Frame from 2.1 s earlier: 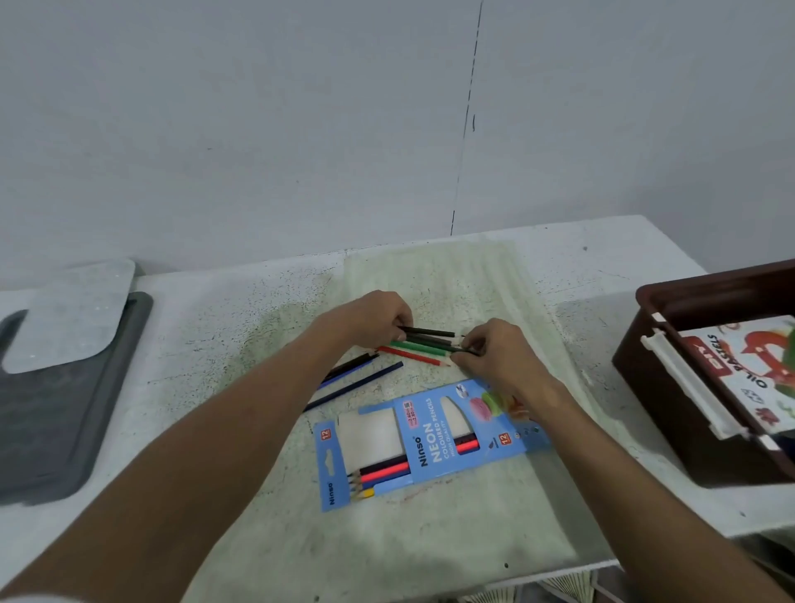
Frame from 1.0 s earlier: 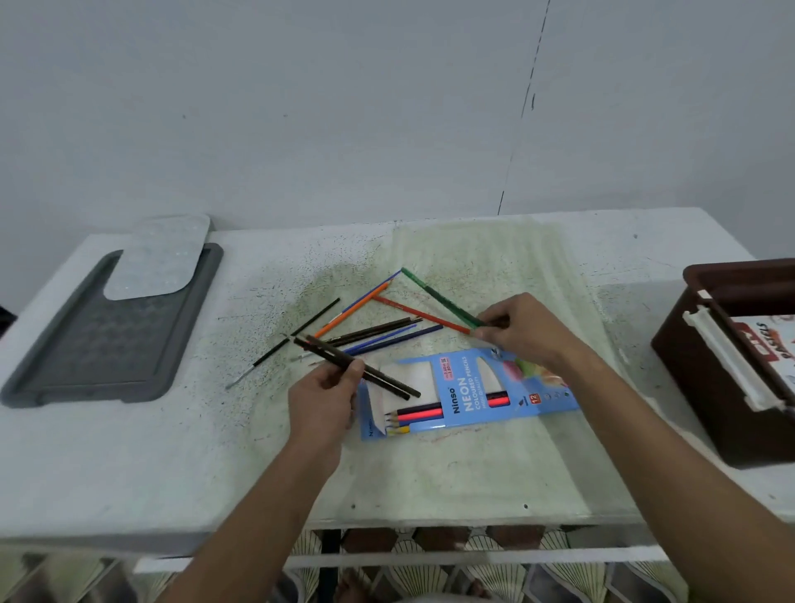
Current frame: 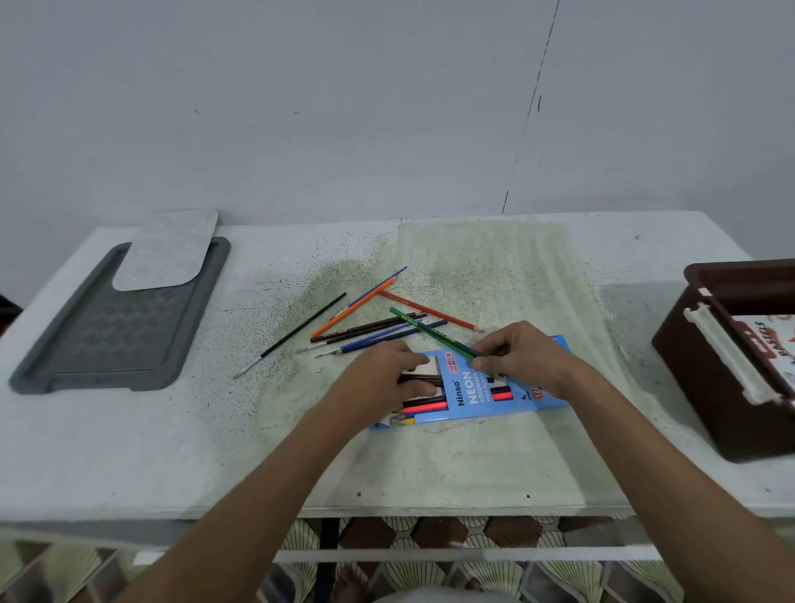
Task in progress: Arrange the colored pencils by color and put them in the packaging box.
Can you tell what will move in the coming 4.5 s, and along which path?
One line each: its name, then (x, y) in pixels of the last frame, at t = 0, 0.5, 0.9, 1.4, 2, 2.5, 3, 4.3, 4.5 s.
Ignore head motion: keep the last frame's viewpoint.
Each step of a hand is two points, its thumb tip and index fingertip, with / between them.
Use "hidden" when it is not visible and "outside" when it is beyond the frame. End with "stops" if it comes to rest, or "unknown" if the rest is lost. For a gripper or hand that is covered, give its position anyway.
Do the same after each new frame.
pair of green pencils: (439, 336) (438, 337) (443, 329) (428, 319) (433, 324) (429, 329) (390, 367) (420, 371) (415, 370)
left hand: (434, 382)/(428, 352) (432, 384)/(436, 378) (420, 369)/(422, 361) (415, 297)/(428, 302) (430, 312)/(436, 315) (416, 346)/(421, 348) (353, 364)/(355, 371) (415, 370)/(421, 357) (397, 364)/(405, 360)
right hand: (470, 362)/(470, 358) (470, 362)/(470, 359) (468, 358)/(468, 351) (437, 346)/(430, 341) (428, 345)/(431, 329) (441, 345)/(444, 329) (456, 421)/(454, 344) (448, 417)/(450, 344) (452, 388)/(455, 338)

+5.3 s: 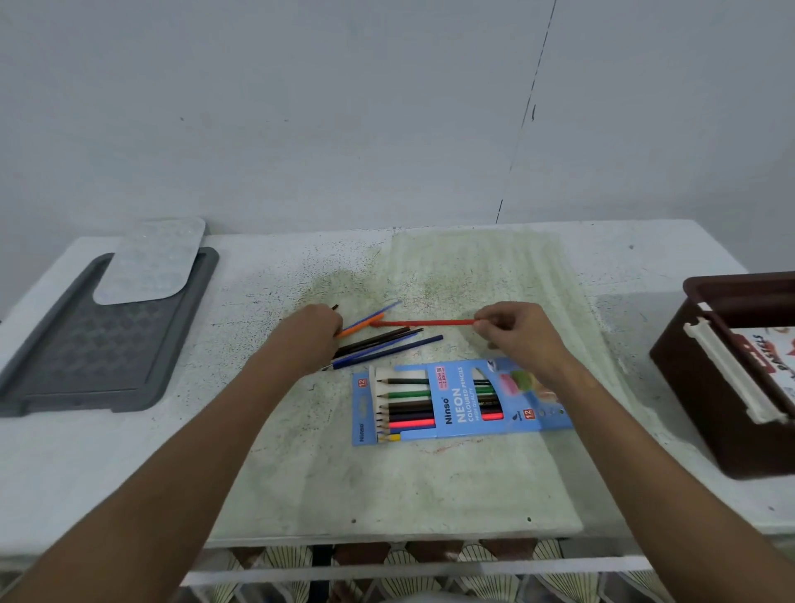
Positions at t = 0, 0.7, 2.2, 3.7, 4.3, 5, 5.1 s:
orange pencil: (354, 328) (350, 293) (283, 335) (339, 347) (377, 381) (398, 375) (397, 375)
red pencil: (425, 323) (328, 323) (264, 369) (356, 352) (379, 371) (401, 371) (401, 371)
reddish-brown pencil: (371, 341) (371, 341) (420, 272) (451, 357) stops
dark blue pencil: (389, 352) (389, 352) (389, 352) (429, 356) stops
left hand: (332, 331)/(331, 338) (345, 305)/(357, 301) (286, 342)/(290, 330) (356, 344)/(353, 345) (382, 363)/(340, 388) (372, 347)/(381, 342) (372, 350)/(379, 349)
right hand: (477, 325)/(474, 320) (389, 266)/(386, 258) (442, 262)/(447, 243) (451, 360)/(443, 358) stops

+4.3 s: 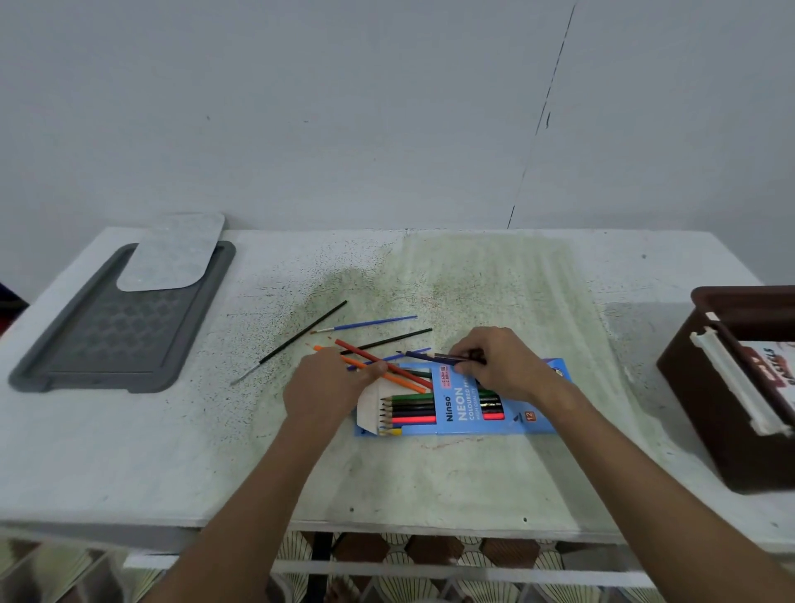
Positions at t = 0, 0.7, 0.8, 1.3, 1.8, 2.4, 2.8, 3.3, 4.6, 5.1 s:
orange pencil: (380, 374) (400, 370) (399, 370) (400, 384) (392, 394) (399, 393) (414, 394) (408, 400) stops
red pencil: (383, 364) (406, 367) (405, 367) (400, 377) (394, 387) (401, 387) (416, 387) stops
reddish-brown pencil: (456, 358) (459, 356) (460, 356) (457, 359) (459, 356) (459, 355) (458, 357) (459, 359) (438, 371) (429, 375)
dark blue pencil: (435, 358) (435, 356) (436, 355) (436, 357) (435, 354) (435, 353) (435, 354) (435, 357) (435, 373) (429, 379)
left hand: (387, 359)/(345, 381) (378, 343)/(387, 339) (377, 346)/(385, 345) (380, 369)/(390, 377) (365, 390)/(374, 386) (380, 388)/(378, 388) (408, 391)/(409, 384) (415, 380)/(417, 367) (437, 376)/(440, 362) (413, 376)/(416, 357)
right hand: (455, 362)/(449, 356) (459, 361)/(451, 354) (460, 360)/(450, 353) (456, 360)/(450, 355) (456, 360)/(449, 352) (456, 358)/(448, 353) (456, 358)/(448, 354) (456, 362)/(448, 355) (447, 382)/(441, 353) (466, 381)/(458, 357)

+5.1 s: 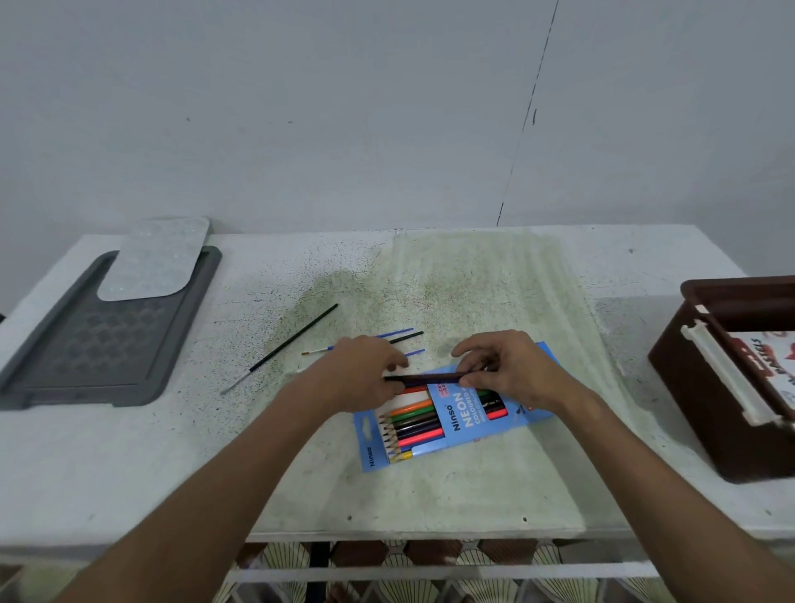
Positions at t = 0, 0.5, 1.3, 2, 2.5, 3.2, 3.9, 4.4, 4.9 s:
blue colored pencil box: (462, 409) (465, 411) (459, 404) (457, 400) (454, 401) (448, 404) (438, 402) (432, 412) (432, 412)
reddish-brown pencil: (424, 377) (431, 385) (393, 391) (405, 389) (397, 390) hidden hidden hidden hidden
dark blue pencil: (424, 382) (431, 390) (394, 398) (405, 395) (398, 397) hidden hidden hidden hidden
left hand: (408, 379)/(410, 359) (379, 395)/(400, 368) (331, 405)/(364, 383) (389, 396)/(398, 375) (375, 395)/(375, 379) (366, 399)/(371, 388) (389, 392)/(379, 378) (375, 432)/(372, 377) (381, 431)/(363, 370)
right hand: (461, 382)/(452, 358) (456, 397)/(454, 364) (462, 446)/(443, 365) (456, 439)/(441, 363) (466, 446)/(454, 361) (454, 447)/(451, 366) (431, 454)/(440, 360) (425, 457)/(429, 366) (422, 461)/(433, 362)

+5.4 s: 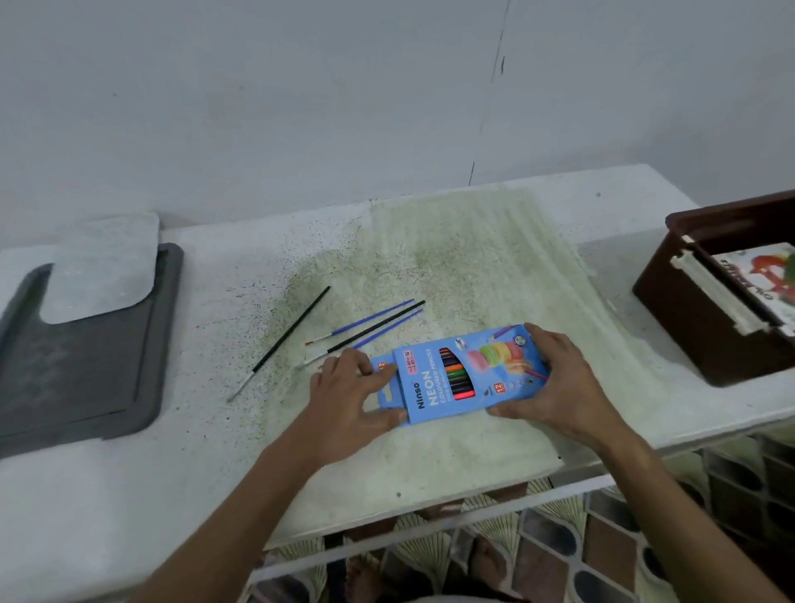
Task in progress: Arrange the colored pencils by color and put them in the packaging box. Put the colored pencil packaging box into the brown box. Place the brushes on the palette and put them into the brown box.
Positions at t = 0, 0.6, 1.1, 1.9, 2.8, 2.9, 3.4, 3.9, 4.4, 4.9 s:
blue colored pencil box: (462, 373) (563, 248) outside (747, 282) stops
white paint palette: (102, 267) (102, 267) hidden hidden (88, 261) (92, 262) (128, 258) (337, 242) (483, 368) (460, 363)
left hand: (404, 415)/(393, 358) (524, 303)/(501, 204) outside/(750, 202) (780, 238)/(739, 201) (53, 282)/(20, 262) (51, 280)/(19, 261) (124, 276)/(85, 248) (247, 175)/(231, 162) (454, 434)/(442, 382) (340, 364)/(332, 333)
right hand: (493, 411)/(507, 340) (630, 301)/(663, 193) outside outside/(788, 186) (124, 280)/(137, 252) (117, 279)/(137, 240) (156, 255)/(172, 206) (385, 241)/(384, 152) (542, 409)/(539, 331) (476, 353)/(465, 298)

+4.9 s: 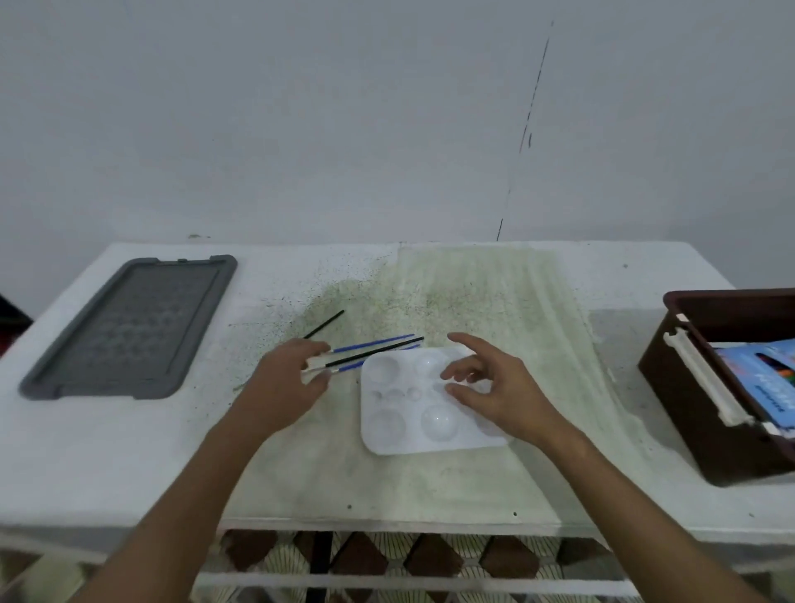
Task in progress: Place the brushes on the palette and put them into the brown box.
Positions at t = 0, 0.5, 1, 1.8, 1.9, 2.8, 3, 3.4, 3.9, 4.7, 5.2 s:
white paint palette: (431, 400) (431, 400) (431, 400) (431, 400) (431, 400) (431, 400) (431, 400) (431, 400) (434, 397) (430, 398) (444, 367)
blue and black paintbrushes: (369, 352) (360, 351) (369, 351) (380, 345) (382, 342) (446, 387) (446, 386) (437, 387) (434, 389) (434, 389) (449, 361)
left hand: (329, 376)/(329, 348) (297, 339)/(318, 329) (332, 350)/(347, 333) (334, 345)/(346, 342) (331, 344)/(349, 339) (411, 385)/(417, 381) (407, 388)/(412, 385) (384, 401)/(378, 365) (357, 408)/(354, 377) (383, 399)/(379, 365) (397, 365)/(395, 346)
right hand: (448, 390)/(447, 337) (412, 335)/(404, 290) (404, 349)/(386, 300) (408, 342)/(388, 319) (410, 340)/(391, 319) (485, 388)/(472, 360) (486, 387)/(472, 361) (493, 387)/(496, 338) (489, 388)/(486, 350) (490, 393)/(483, 357) (511, 369)/(508, 337)

